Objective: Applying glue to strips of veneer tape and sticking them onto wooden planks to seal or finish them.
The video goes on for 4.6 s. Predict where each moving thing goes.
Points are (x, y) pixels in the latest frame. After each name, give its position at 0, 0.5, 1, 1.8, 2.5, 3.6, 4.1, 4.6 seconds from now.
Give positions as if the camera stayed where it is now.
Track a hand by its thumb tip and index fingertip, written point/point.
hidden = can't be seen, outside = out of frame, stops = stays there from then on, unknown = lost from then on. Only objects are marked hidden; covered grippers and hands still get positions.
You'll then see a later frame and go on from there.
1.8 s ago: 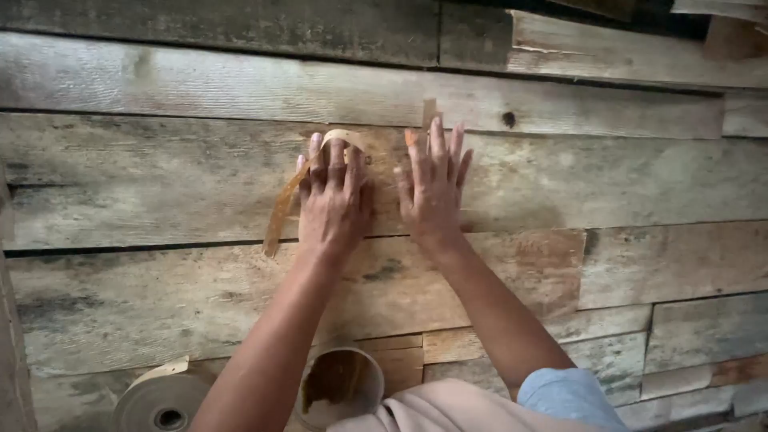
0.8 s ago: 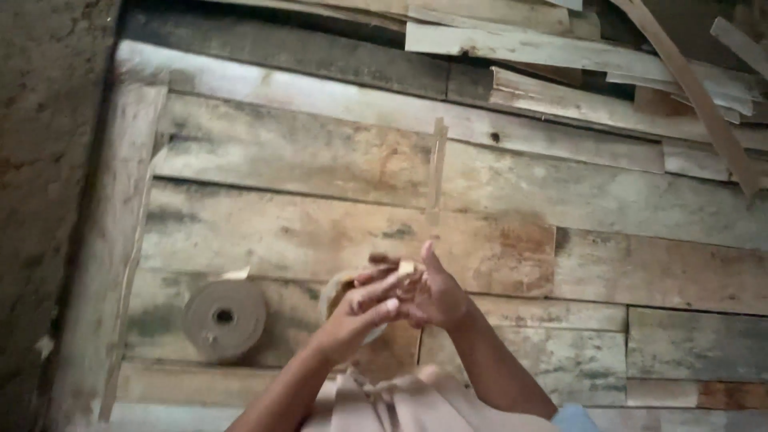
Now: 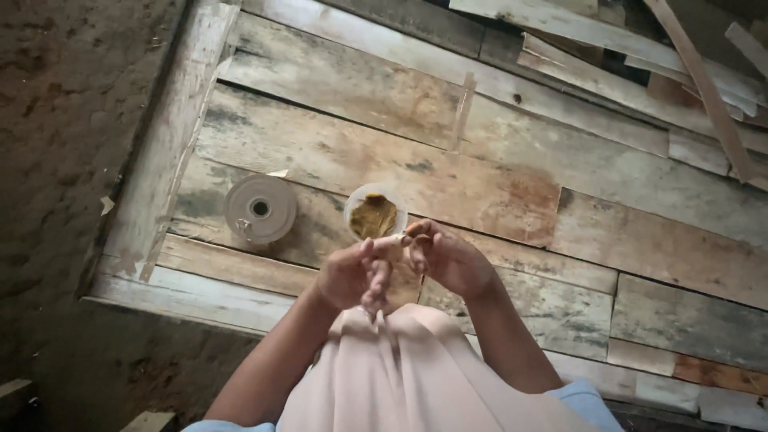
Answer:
strip of brown veneer tape: (401, 241) (406, 273) (401, 244) (364, 220) (330, 220) (361, 217) (375, 209) (390, 194)
left hand: (366, 239)/(391, 251) (378, 287)/(379, 279) (354, 255)/(355, 254) (337, 224)/(329, 188) (288, 224)/(282, 164) (319, 179)/(334, 130) (354, 250)/(381, 214) (350, 235)/(371, 195)
right hand: (437, 233)/(408, 228) (439, 276)/(435, 264) (453, 243)/(450, 238) (350, 254)/(353, 215) (349, 255)/(354, 214) (367, 240)/(366, 254) (380, 233)/(379, 242) (400, 212)/(395, 217)

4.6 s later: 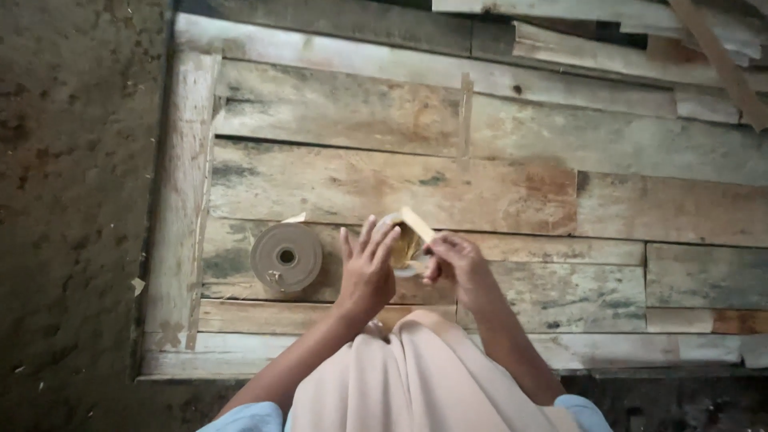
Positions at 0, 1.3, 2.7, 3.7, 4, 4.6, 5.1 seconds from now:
strip of brown veneer tape: (416, 226) (385, 200) (368, 139) (381, 128) (386, 125) (377, 91) (377, 128)
left hand: (384, 271)/(398, 230) (377, 153)/(377, 152) (340, 92)/(352, 64) (338, 97)/(353, 74) (343, 96)/(353, 73) (337, 102)/(352, 75) (379, 144)/(356, 100)
right hand: (431, 242)/(426, 248) (399, 186)/(397, 192) (347, 81)/(347, 91) (348, 85)/(352, 94) (354, 94)/(359, 99) (375, 76)/(372, 65) (389, 106)/(385, 91)

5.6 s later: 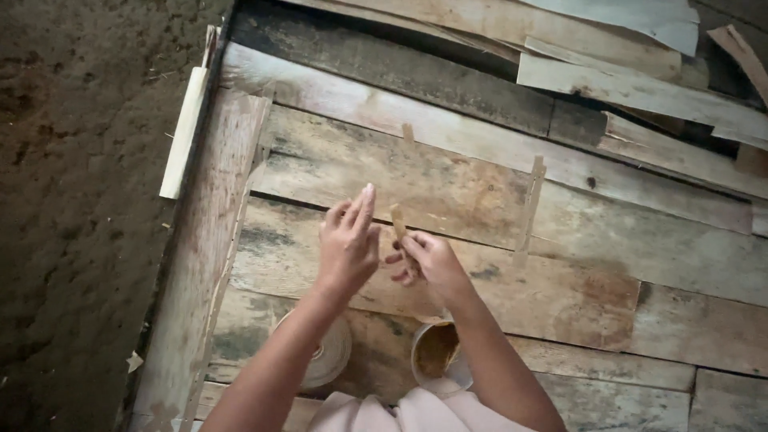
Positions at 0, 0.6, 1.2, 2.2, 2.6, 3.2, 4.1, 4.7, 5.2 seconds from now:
strip of brown veneer tape: (403, 240) (411, 284) (430, 291) (451, 273) (449, 248) (451, 240) (414, 380) (399, 330) (377, 333)
clear plastic cup with brown glue: (444, 355) (444, 355) (444, 355) (444, 355) (444, 355) (444, 355) (444, 355) (456, 345) (471, 345)
left hand: (375, 229)/(376, 190) (380, 255)/(407, 224) (383, 255)/(404, 234) (395, 265)/(404, 246) (440, 182)/(439, 148) (427, 202)/(438, 164) (407, 398)/(400, 358) (349, 359)/(356, 316) (352, 363)/(355, 310)
right hand: (402, 238)/(394, 248) (396, 237)/(394, 249) (397, 242)/(399, 255) (477, 220)/(464, 224) (485, 222)/(465, 218) (475, 232)/(468, 225) (410, 397)/(409, 375) (394, 348)/(393, 345) (374, 337)/(373, 345)

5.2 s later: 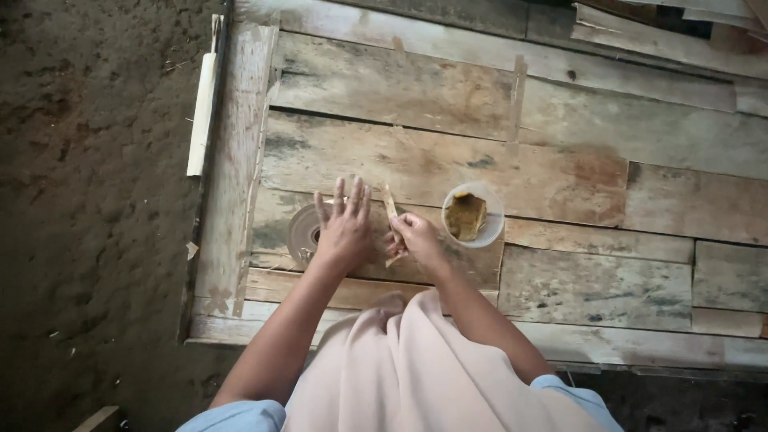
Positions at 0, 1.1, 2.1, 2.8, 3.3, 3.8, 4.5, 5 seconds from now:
strip of brown veneer tape: (392, 216) (403, 240) (414, 225) (424, 258) (425, 243) (423, 269) (390, 267) (308, 130)
left hand: (373, 237)/(371, 190) (387, 240)/(399, 203) (380, 243)/(400, 218) (429, 168)/(424, 140) (412, 174)/(418, 144) (431, 277)/(408, 237) (374, 276)/(369, 257) (354, 171)/(350, 140)
right hand: (390, 218)/(390, 228) (398, 222)/(397, 230) (414, 226)/(415, 222) (422, 264)/(419, 259) (424, 252)/(427, 240) (421, 277)/(422, 261) (412, 262)/(415, 255) (364, 155)/(367, 133)

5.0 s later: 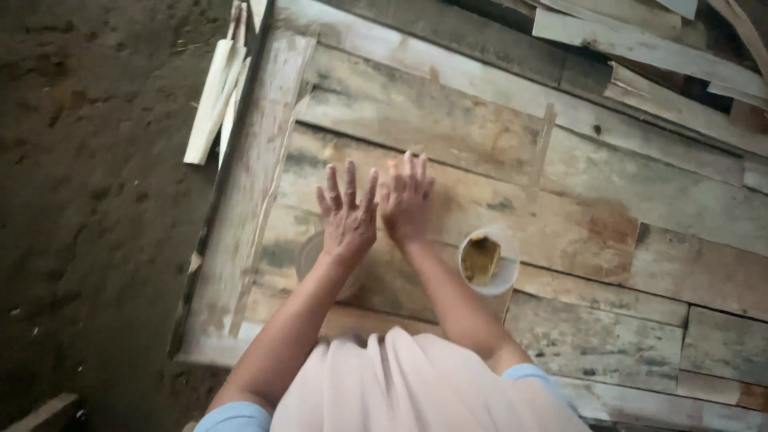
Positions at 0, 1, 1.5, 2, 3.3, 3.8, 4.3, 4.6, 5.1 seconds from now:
strip of brown veneer tape: (334, 156) (327, 120) (325, 123) (326, 122) (326, 122) (323, 120) (326, 117) (344, 127) (395, 312)
left hand: (374, 203)/(376, 172) (374, 172)/(371, 139) (378, 168)/(369, 138) (377, 170)/(368, 133) (378, 172)/(369, 136) (379, 168)/(369, 137) (372, 168)/(364, 129) (362, 157)/(361, 123) (380, 283)/(371, 252)
right hand: (384, 184)/(391, 163) (417, 97)/(435, 74) (437, 100)/(447, 88) (424, 29)/(441, 3) (438, 52)/(452, 28) (418, 115)/(437, 91) (398, 187)/(410, 166) (405, 192)/(422, 166) (394, 302)/(394, 294)

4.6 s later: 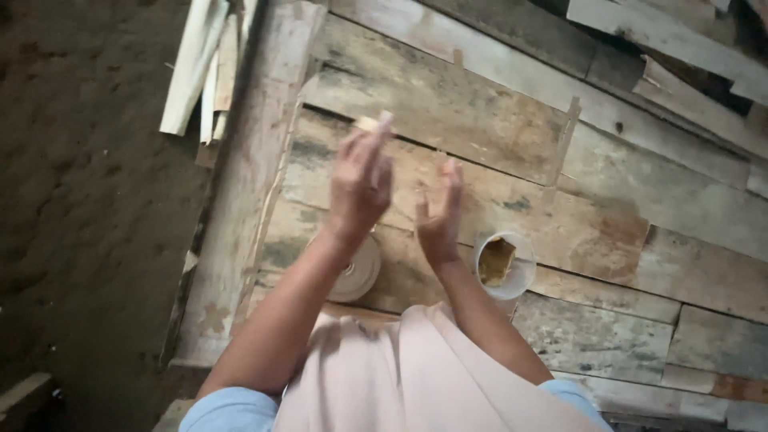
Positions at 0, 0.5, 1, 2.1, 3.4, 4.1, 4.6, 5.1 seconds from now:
strip of brown veneer tape: (368, 125) (413, 324) (409, 348) (451, 360) (391, 349) (393, 357) (389, 364) hidden
left hand: (386, 159)/(389, 123) (399, 295)/(391, 263) (395, 327)/(391, 309) (433, 357)/(447, 339) (373, 364)/(407, 328) (386, 352)/(406, 332) (395, 358)/(405, 326) (388, 362)/(404, 326)
right hand: (423, 192)/(444, 166) (411, 313)/(411, 304) (426, 360)/(427, 357) (460, 373)/(456, 370) (392, 334)/(389, 333) (392, 357)/(389, 360) (392, 360)/(385, 364) (379, 383)/(379, 389)

